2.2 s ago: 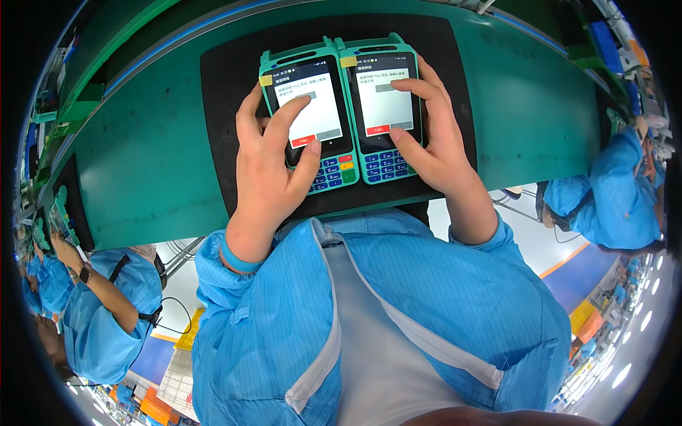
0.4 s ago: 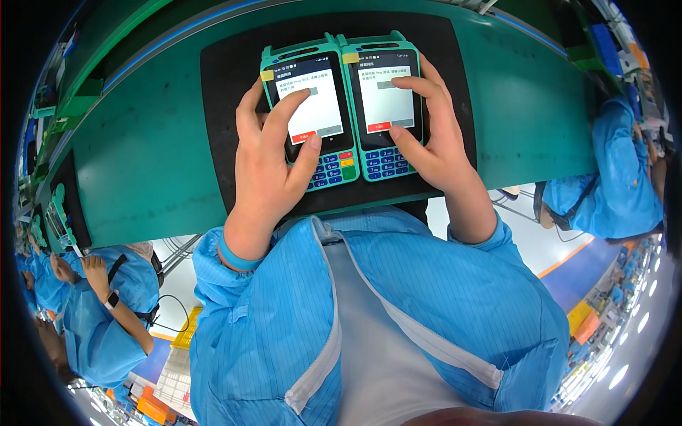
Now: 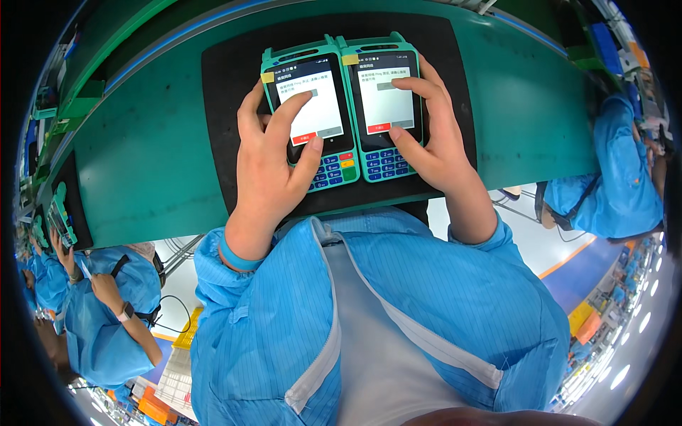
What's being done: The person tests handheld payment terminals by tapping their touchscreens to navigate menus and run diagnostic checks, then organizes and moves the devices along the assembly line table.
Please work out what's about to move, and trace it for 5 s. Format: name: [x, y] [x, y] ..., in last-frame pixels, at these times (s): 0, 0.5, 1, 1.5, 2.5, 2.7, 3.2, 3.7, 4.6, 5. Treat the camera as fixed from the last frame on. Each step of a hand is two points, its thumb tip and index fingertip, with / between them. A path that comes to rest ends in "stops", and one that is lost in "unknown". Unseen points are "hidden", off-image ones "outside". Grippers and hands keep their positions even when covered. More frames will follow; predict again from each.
right hand: [392, 131]/[395, 83] [394, 132]/[410, 77] [391, 132]/[406, 78] [393, 132]/[408, 76] [393, 130]/[407, 75] [395, 133]/[408, 76] [406, 129]/[410, 78] [407, 128]/[411, 78] unknown

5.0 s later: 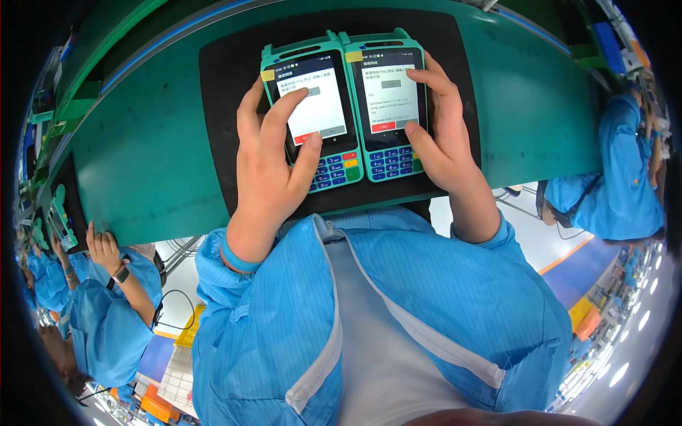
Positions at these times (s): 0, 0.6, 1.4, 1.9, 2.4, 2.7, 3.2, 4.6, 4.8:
black foam mat: [339, 110] [339, 110] [339, 110] [339, 110] [339, 110] [339, 110] [339, 110] [339, 110] [435, 103]
green payment terminal: [312, 112] [312, 112] [312, 112] [312, 112] [312, 112] [312, 112] [312, 112] [312, 112] [439, 95]
green payment terminal: [390, 105] [390, 105] [390, 105] [390, 105] [390, 105] [390, 105] [390, 105] [390, 105] [509, 103]
black foam mat: hidden [159, 127] [159, 127] [159, 127] [154, 132] [154, 134] [192, 133] [186, 126] [198, 120]
green payment terminal: hidden hidden [82, 182] [82, 182] [83, 189] [84, 190] [107, 193] [109, 186] [114, 183]
green payment terminal: hidden hidden [103, 166] [103, 166] [100, 173] [102, 175] [135, 171] [135, 161] [140, 159]
green payment terminal: hidden [133, 146] [133, 146] [133, 146] [126, 155] [127, 156] [181, 145] [173, 135] [180, 132]
left hand: [312, 132]/[300, 92] [344, 127]/[333, 85] [386, 121]/[373, 73] [413, 124]/[403, 74] [210, 173]/[182, 144] [182, 171]/[173, 132] [255, 152]/[249, 120] [72, 182]/[96, 184] [72, 182]/[97, 169]

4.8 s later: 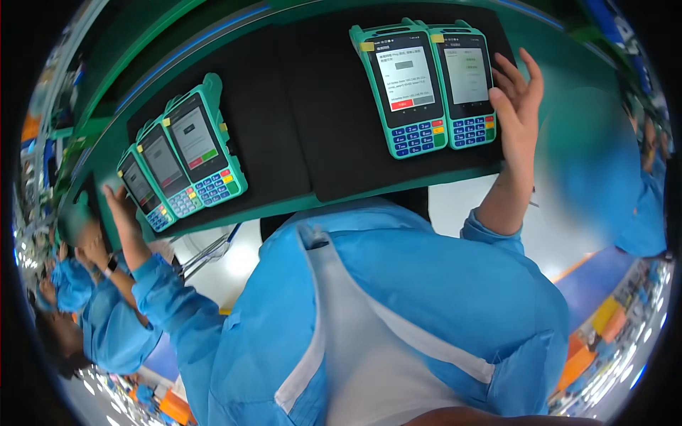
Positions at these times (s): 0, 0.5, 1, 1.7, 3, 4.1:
black foam mat: [403, 98] [404, 102] [399, 100] [284, 122] hidden hidden
green payment terminal: [405, 91] [408, 92] [410, 90] [284, 119] hidden hidden
green payment terminal: [466, 85] [466, 86] [464, 84] [298, 116] hidden hidden
black foam mat: [218, 133] [240, 135] [221, 140] [184, 168] [194, 164] [194, 164]
green payment terminal: [144, 190] [163, 175] [157, 175] [141, 188] [150, 184] [150, 184]
green payment terminal: [167, 168] [198, 150] [189, 152] [168, 167] [181, 163] [181, 163]
green payment terminal: [202, 144] [245, 127] [231, 132] [222, 138] [245, 132] [245, 132]
left hand: [104, 186]/[128, 177] [116, 181]/[138, 166] [131, 182]/[133, 152] [165, 178]/[139, 154] [168, 183]/[139, 157] [143, 190]/[132, 166]
right hand: [489, 89]/[519, 53] [466, 87]/[515, 51] [451, 94]/[509, 45] [229, 154]/[222, 87] [242, 144]/[223, 100] [243, 153]/[221, 112]

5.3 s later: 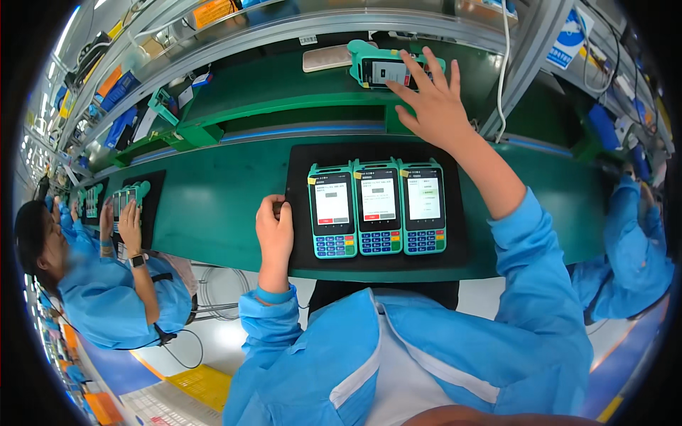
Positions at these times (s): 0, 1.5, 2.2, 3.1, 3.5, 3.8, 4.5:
black foam mat: [139, 211] [207, 189] [199, 189] [266, 209] [269, 207] [274, 215] [277, 212]
green payment terminal: hidden [178, 191] [180, 189] [224, 205] [226, 202] [226, 207] [222, 201]
green payment terminal: hidden [196, 190] [198, 190] [248, 207] [250, 206] [253, 208] [253, 200]
green payment terminal: [130, 208] [215, 190] [212, 188] [281, 204] [282, 205] [288, 204] [293, 203]
left hand: [285, 204]/[281, 199] [267, 206]/[260, 187] [237, 210]/[239, 202] [327, 236]/[330, 212] [336, 240]/[334, 220] [327, 236]/[328, 225] [267, 230]/[265, 216]
right hand: [405, 108]/[391, 82] [492, 191]/[501, 160] [484, 205]/[482, 169] [464, 220]/[453, 199] [463, 217]/[452, 195] [479, 209]/[469, 185] [514, 185]/[511, 166]

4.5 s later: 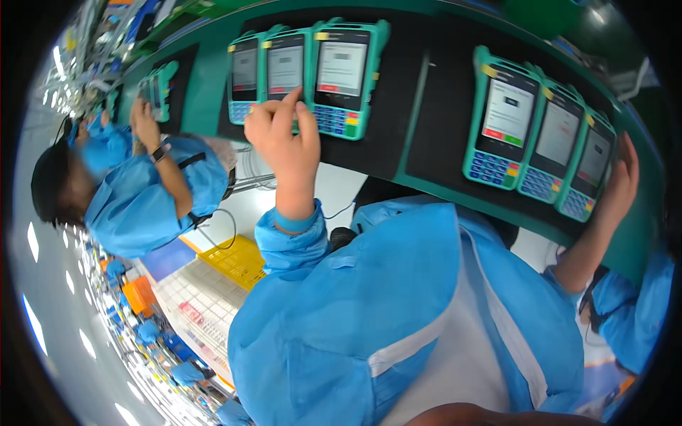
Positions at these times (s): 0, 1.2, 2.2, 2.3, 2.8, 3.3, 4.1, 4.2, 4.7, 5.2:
black foam mat: [517, 126] [517, 126] [546, 145] [561, 150] [575, 155] [579, 164] stops
green payment terminal: [504, 119] [504, 119] [534, 133] [557, 146] [579, 156] [583, 163] stops
green payment terminal: [554, 144] [554, 144] [577, 156] [593, 168] [610, 176] [610, 182] stops
green payment terminal: [589, 167] [589, 167] [607, 179] [617, 189] [629, 194] [629, 200] stops
black foam mat: [325, 85] [325, 85] [330, 76] [354, 81] [400, 102] stops
green payment terminal: [245, 77] [245, 77] [251, 79] [274, 79] [346, 81] stops
green payment terminal: [287, 72] [287, 72] [288, 79] [320, 81] [406, 94] stops
green payment terminal: [343, 78] [343, 78] [344, 78] [381, 85] [468, 108] stops
left hand: [305, 108]/[303, 89] [339, 72]/[306, 35] [234, 67]/[241, 63] [251, 68]/[258, 63] [423, 143]/[430, 109] [422, 153]/[422, 120] [332, 117]/[326, 89] [331, 109]/[326, 80] [349, 98]/[349, 68] [410, 110]/[418, 77]
right hand: [621, 159]/[624, 133] [597, 184]/[620, 128] [634, 175]/[638, 147] [645, 184]/[647, 158] [657, 203]/[652, 171] [658, 209]/[652, 174] [659, 213]/[652, 177] stops

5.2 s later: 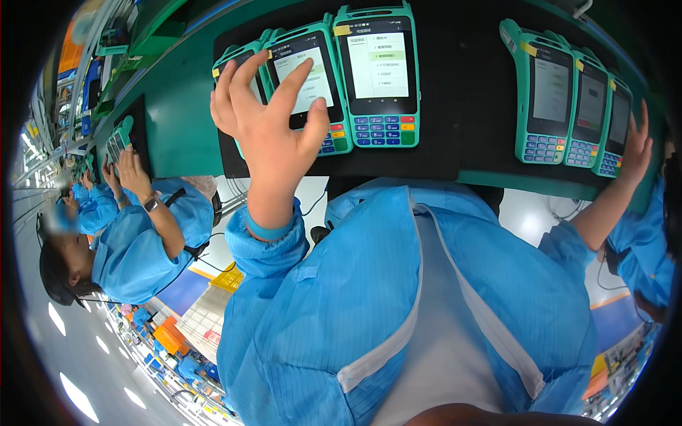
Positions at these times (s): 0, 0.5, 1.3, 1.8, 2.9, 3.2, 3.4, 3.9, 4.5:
black foam mat: [546, 98] [546, 98] [546, 98] [554, 110] [569, 100] [595, 114] [611, 128] stops
green payment terminal: [546, 98] [546, 98] [546, 98] [557, 104] [565, 102] [601, 120] [614, 125] stops
green payment terminal: [588, 111] [588, 111] [588, 111] [589, 115] [595, 113] [617, 125] [618, 128] [623, 135] [639, 177]
green payment terminal: [616, 128] [616, 128] [616, 128] [621, 133] [627, 134] [644, 146] [654, 171] stops
black foam mat: [336, 91] [336, 91] [327, 87] [325, 79] [351, 74] [399, 74] [414, 78] [407, 84] [407, 84]
green payment terminal: [241, 91] [241, 91] [237, 104] [239, 100] [268, 89] [322, 82] [316, 83] [333, 82] [333, 82]
green payment terminal: [307, 87] [307, 87] [282, 96] [291, 92] [333, 79] [398, 79] [390, 80] [408, 80] [408, 80]
green payment terminal: [380, 77] [380, 77] [342, 80] [356, 75] [408, 72] [476, 80] [471, 78] [481, 80] [481, 80]
left hand: [318, 101]/[314, 66] [344, 96]/[334, 47] [211, 162]/[203, 161] [184, 148]/[199, 153] [221, 107]/[219, 101] [254, 109]/[254, 96] [250, 107]/[257, 93] [263, 106]/[262, 93] [264, 105]/[262, 91]
right hand: [650, 135]/[637, 101] [642, 130]/[645, 102] [618, 123]/[644, 101] [619, 114]/[644, 96] [652, 139]/[638, 112] [653, 150]/[652, 131] [641, 125]/[644, 105] [632, 102]/[635, 100] [638, 183]/[655, 194]

